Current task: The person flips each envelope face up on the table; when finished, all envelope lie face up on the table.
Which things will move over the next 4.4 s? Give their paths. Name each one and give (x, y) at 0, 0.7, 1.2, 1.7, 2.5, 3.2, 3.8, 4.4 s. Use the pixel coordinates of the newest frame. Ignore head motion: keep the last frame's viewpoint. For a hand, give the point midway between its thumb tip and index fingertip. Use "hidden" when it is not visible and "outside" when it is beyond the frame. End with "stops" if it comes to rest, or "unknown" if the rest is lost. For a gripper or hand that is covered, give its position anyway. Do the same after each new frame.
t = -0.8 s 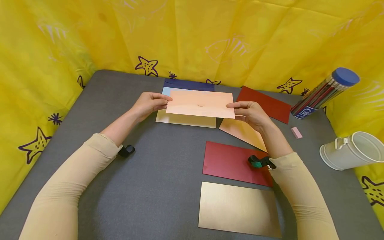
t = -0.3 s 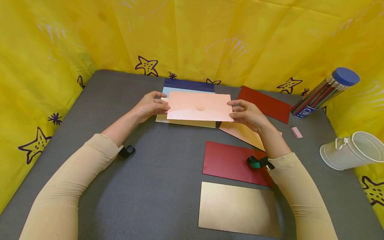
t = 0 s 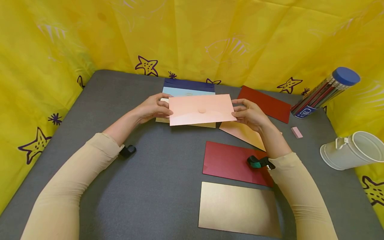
pink envelope: (202, 110) (200, 117) (200, 113) (199, 135) (192, 112) (185, 122) stops
left hand: (170, 105) (182, 119) (185, 118) (179, 106) (159, 104) (153, 117) stops
right hand: (230, 107) (225, 103) (211, 114) (206, 124) (224, 113) (215, 118) stops

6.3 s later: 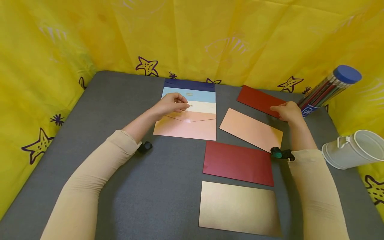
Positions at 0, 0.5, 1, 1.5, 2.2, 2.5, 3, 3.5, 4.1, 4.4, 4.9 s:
dark red envelope with round seal: (263, 103) (264, 103) (264, 103) (263, 102) (253, 94) (239, 96) (235, 96) (237, 91) (238, 97) stops
left hand: (185, 104) (193, 104) (199, 106) (201, 108) (201, 106) (201, 97) (201, 92) (202, 89) (202, 91) (204, 90) (209, 95)
right hand: (273, 107) (285, 112) (285, 114) (284, 115) (278, 103) (268, 104) (264, 104) (266, 99) (265, 96) (266, 95) (270, 95)

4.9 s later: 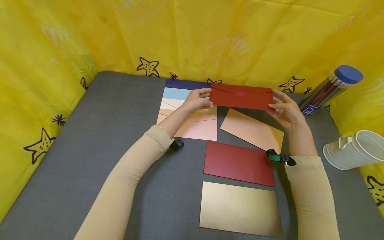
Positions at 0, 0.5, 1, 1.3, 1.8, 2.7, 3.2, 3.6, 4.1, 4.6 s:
peach envelope: (252, 131) (252, 131) (252, 131) (252, 131) (252, 131) (252, 131) (251, 130) (250, 128) (253, 121) (250, 114)
left hand: (209, 95) (219, 98) (220, 98) (218, 97) (219, 97) (230, 116) (229, 116) (228, 113) (223, 110) (218, 105)
right hand: (271, 95) (276, 97) (273, 101) (270, 101) (276, 100) (286, 132) (283, 135) (283, 132) (284, 123) (282, 117)

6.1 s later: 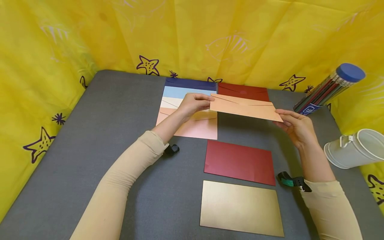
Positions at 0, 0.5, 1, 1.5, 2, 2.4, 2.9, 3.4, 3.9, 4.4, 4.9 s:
left hand: (210, 101) (213, 102) (219, 104) (220, 105) (221, 108) (220, 104) (219, 104) (215, 110) (212, 135) (212, 147) (210, 149)
right hand: (279, 112) (274, 115) (280, 115) (276, 111) (275, 112) (276, 112) (277, 112) (274, 122) (268, 144) (264, 155) (266, 161)

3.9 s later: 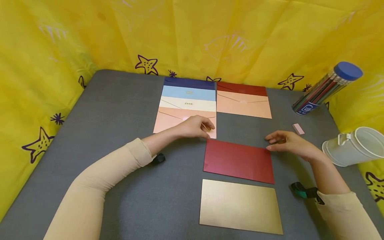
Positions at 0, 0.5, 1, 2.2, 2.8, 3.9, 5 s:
dark red envelope with pointed flap: (238, 161) (238, 161) (238, 161) (242, 144) (246, 126) (244, 118) (250, 116)
left hand: (210, 134) (211, 146) (209, 148) (209, 132) (211, 119) (209, 112) (217, 114)
right hand: (266, 143) (263, 154) (265, 159) (271, 141) (280, 126) (278, 122) (280, 122)

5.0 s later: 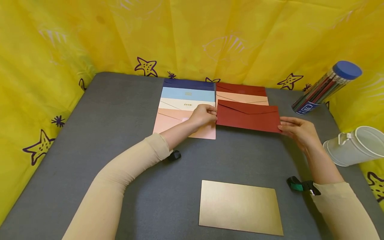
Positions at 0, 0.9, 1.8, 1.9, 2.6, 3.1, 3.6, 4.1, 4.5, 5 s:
gold envelope: (239, 207) (239, 207) (239, 207) (239, 207) (239, 207) (239, 207) (239, 210) (239, 193) (237, 164) (240, 140)
left hand: (216, 114) (215, 113) (222, 124) (224, 132) (218, 188) (212, 190) (213, 188) (215, 175) (219, 146) (210, 126)

